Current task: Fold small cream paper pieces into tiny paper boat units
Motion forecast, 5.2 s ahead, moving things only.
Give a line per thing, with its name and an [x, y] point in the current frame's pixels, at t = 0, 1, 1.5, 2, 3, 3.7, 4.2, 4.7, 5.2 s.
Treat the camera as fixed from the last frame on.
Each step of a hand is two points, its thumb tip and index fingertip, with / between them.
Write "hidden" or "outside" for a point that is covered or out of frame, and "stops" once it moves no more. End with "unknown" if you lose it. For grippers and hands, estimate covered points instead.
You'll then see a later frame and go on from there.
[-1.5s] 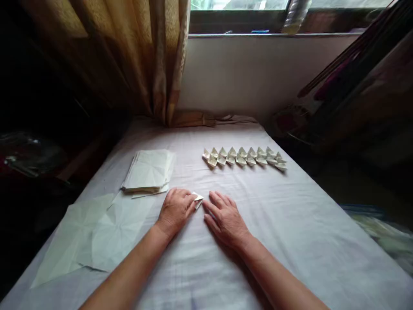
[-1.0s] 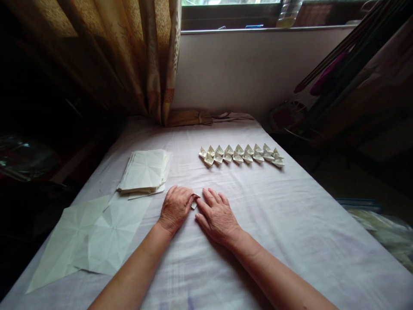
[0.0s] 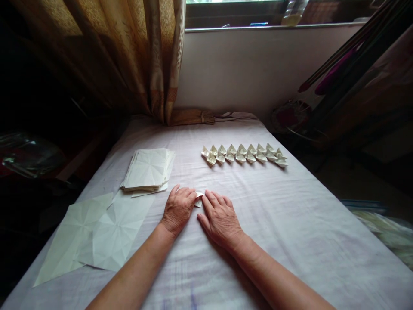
small folded cream paper piece: [199, 200] [195, 200] [194, 200] [196, 201] [191, 202] stops
left hand: [197, 198]/[199, 196] [196, 215]/[201, 203] [195, 224]/[198, 204] [196, 225]/[199, 207] [194, 230]/[195, 208] [187, 230]/[192, 213] [184, 226]/[192, 212] [186, 219]/[190, 209] [190, 207]/[187, 214]
right hand: [199, 213]/[201, 197] [206, 215]/[200, 200] [203, 217]/[199, 202] [205, 207]/[201, 197] [199, 218]/[195, 203] [195, 216]/[195, 199] [192, 221]/[188, 205] [200, 209]/[199, 192] [209, 209]/[204, 196]

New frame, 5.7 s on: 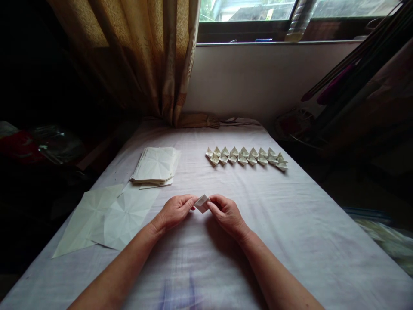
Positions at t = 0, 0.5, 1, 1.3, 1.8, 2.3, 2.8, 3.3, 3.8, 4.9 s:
small folded cream paper piece: [202, 203] [197, 198] [193, 197] [196, 198] [194, 198] [196, 199] [197, 199] [196, 203] stops
left hand: [196, 198]/[201, 207] [195, 199]/[191, 193] [189, 202]/[192, 199] [190, 209]/[195, 207] [190, 215]/[194, 204] [191, 211]/[195, 203] [198, 205]/[194, 205] [192, 209]/[191, 210] [189, 207]/[188, 210] [188, 204]/[187, 207]
right hand: [208, 202]/[205, 204] [213, 199]/[206, 193] [205, 208]/[198, 200] [199, 216]/[194, 204] [194, 210]/[192, 198] [199, 208]/[200, 191] [206, 207]/[201, 198] [203, 207]/[198, 207] [200, 208]/[197, 208] [200, 199]/[201, 202]

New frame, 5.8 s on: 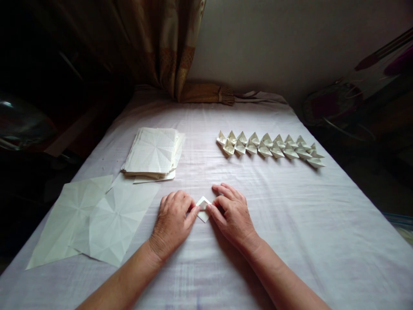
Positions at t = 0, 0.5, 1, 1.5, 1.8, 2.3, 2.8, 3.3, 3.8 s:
left hand: [197, 206]/[193, 211] [197, 203]/[192, 208] [197, 202]/[192, 207] [198, 203]/[192, 207] [194, 204]/[192, 207] [190, 209]/[191, 211] [190, 209]/[191, 213] [193, 203]/[190, 200] [192, 204]/[194, 199]

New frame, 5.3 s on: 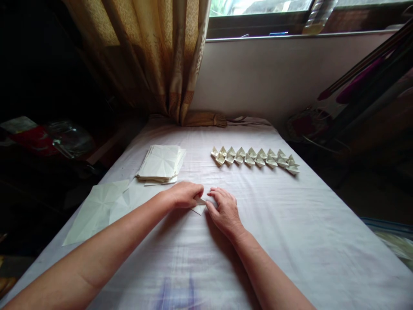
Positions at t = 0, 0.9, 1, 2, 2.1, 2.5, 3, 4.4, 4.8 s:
left hand: [195, 202]/[199, 201] [197, 203]/[199, 207] [198, 208]/[197, 212] [197, 203]/[196, 207] [197, 203]/[196, 207] [197, 203]/[197, 206] [198, 203]/[203, 201] stops
right hand: [209, 202]/[207, 197] [209, 202]/[208, 207] [209, 209]/[206, 212] [209, 203]/[213, 208] [209, 203]/[213, 208] [209, 203]/[213, 208] [210, 204]/[209, 208] [203, 202]/[207, 202] [205, 204]/[207, 202]

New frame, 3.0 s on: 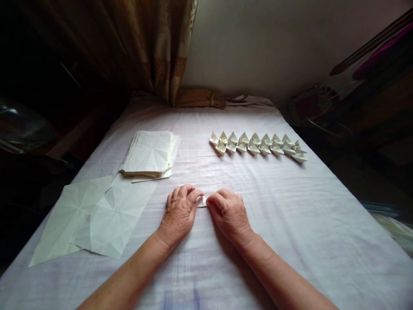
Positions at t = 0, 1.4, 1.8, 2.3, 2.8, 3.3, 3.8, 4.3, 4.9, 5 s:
small folded cream paper piece: [202, 201] [202, 201] [202, 201] [203, 201] [202, 201] [205, 200] [201, 177] stops
left hand: [197, 200]/[202, 197] [194, 202]/[203, 196] [194, 202]/[204, 196] [193, 203]/[203, 196] [193, 205]/[202, 195] [201, 203]/[205, 197] [199, 179]/[200, 182] [201, 181]/[206, 179] [201, 185]/[206, 177] [200, 185]/[206, 178]
right hand: [211, 201]/[210, 205] [204, 200]/[208, 198] [205, 201]/[208, 199] [210, 200]/[213, 198] [205, 205]/[206, 199] [209, 201]/[208, 200] [208, 173]/[206, 176] [205, 175]/[205, 173] stops

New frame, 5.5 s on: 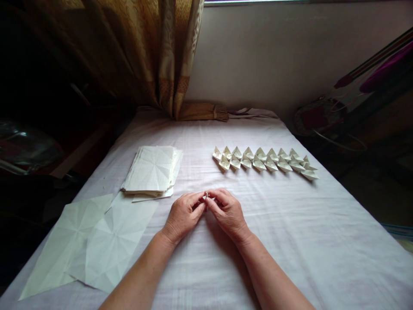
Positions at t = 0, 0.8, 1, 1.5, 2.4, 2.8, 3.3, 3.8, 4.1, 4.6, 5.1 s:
left hand: [203, 204]/[209, 195] [201, 205]/[206, 199] [200, 204]/[205, 200] [197, 206]/[206, 202] [203, 205]/[203, 200] [203, 207]/[202, 202] [203, 208]/[204, 207] [205, 206]/[206, 204] [205, 207]/[206, 208] [209, 207]/[210, 213] [208, 205]/[204, 214]
right hand: [208, 198]/[204, 195] [209, 201]/[201, 196] [209, 202]/[206, 199] [214, 205]/[208, 203] [210, 204]/[210, 205] [212, 206]/[210, 203] [211, 206]/[211, 206] [212, 200]/[212, 203] [212, 200]/[208, 201] [215, 198]/[214, 208] [212, 200]/[212, 202]

